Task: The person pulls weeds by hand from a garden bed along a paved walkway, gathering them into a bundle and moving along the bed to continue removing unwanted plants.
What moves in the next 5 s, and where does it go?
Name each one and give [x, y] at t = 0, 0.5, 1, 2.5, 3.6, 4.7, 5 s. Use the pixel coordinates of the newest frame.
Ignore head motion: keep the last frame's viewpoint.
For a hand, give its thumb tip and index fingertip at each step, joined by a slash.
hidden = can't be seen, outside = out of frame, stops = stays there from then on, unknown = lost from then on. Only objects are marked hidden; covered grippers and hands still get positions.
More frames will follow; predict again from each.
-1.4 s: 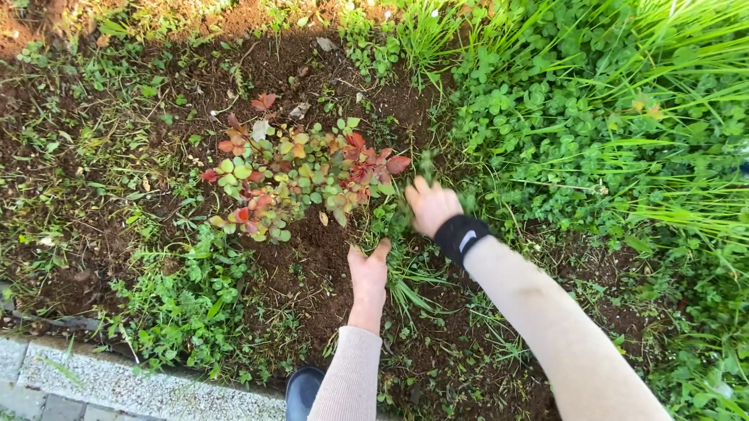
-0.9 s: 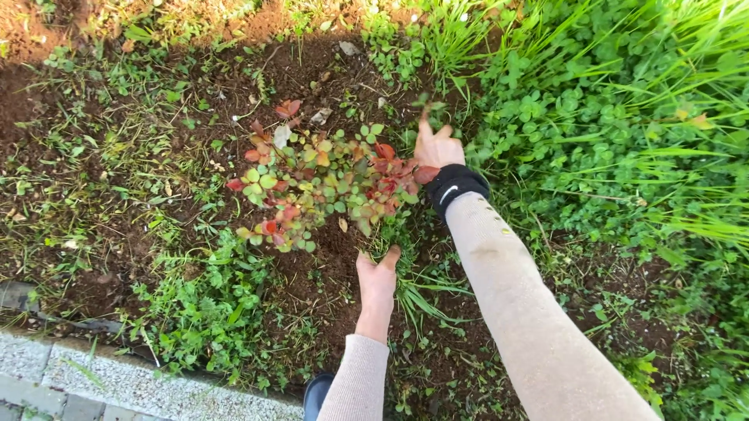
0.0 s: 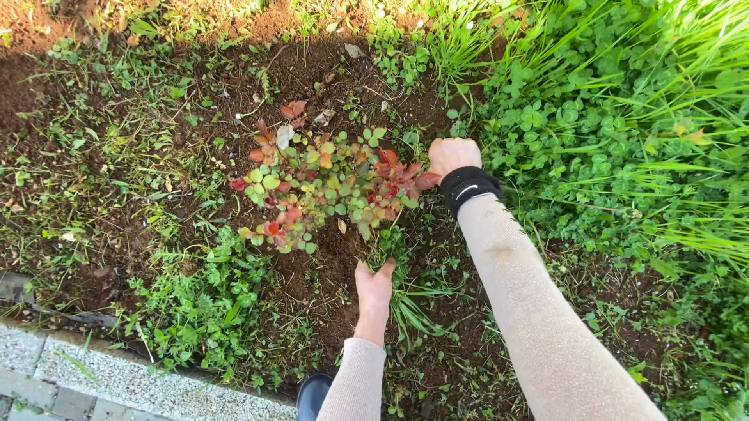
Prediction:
small handful of leafy green weeds: [421, 146] [428, 154] [429, 161] [456, 138] [435, 143] [418, 129] [429, 139]
left hand: [390, 272]/[379, 256] [401, 267]/[387, 259] [398, 267]/[384, 259] [406, 268]/[393, 253] [396, 247]/[380, 256] [387, 248]/[371, 252] [393, 244]/[380, 247]
right hand: [438, 162]/[443, 160] [439, 169]/[449, 159] [436, 177]/[450, 170] [444, 160]/[444, 158] [414, 164]/[418, 148] [393, 149]/[395, 148] [408, 160]/[411, 151]

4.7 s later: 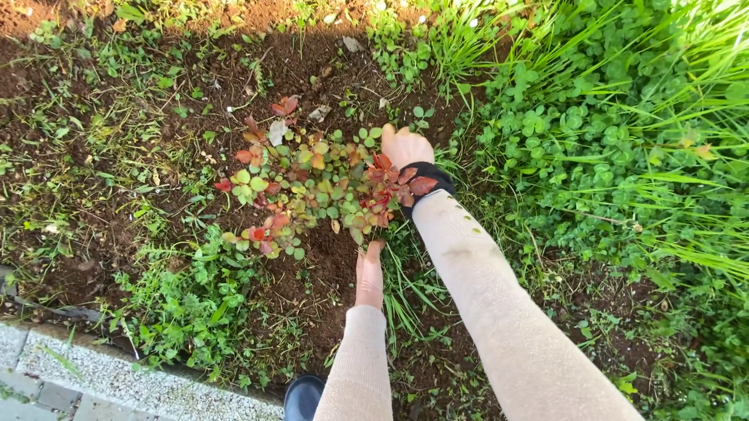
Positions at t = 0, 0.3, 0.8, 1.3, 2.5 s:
bundle of pulled weeds and grass: [396, 263] [398, 264] [391, 264] [404, 270] [419, 301]
small handful of leafy green weeds: [417, 120] [428, 131] [408, 203] hidden hidden
left hand: [380, 244]/[364, 247] [386, 240]/[374, 241] [377, 230]/[360, 247] [413, 281]/[402, 274] [419, 290]/[394, 279]
right hand: [390, 141]/[392, 139] [405, 153]/[409, 144] [395, 227]/[400, 200] [412, 268]/[419, 249] [451, 212]/[443, 178]

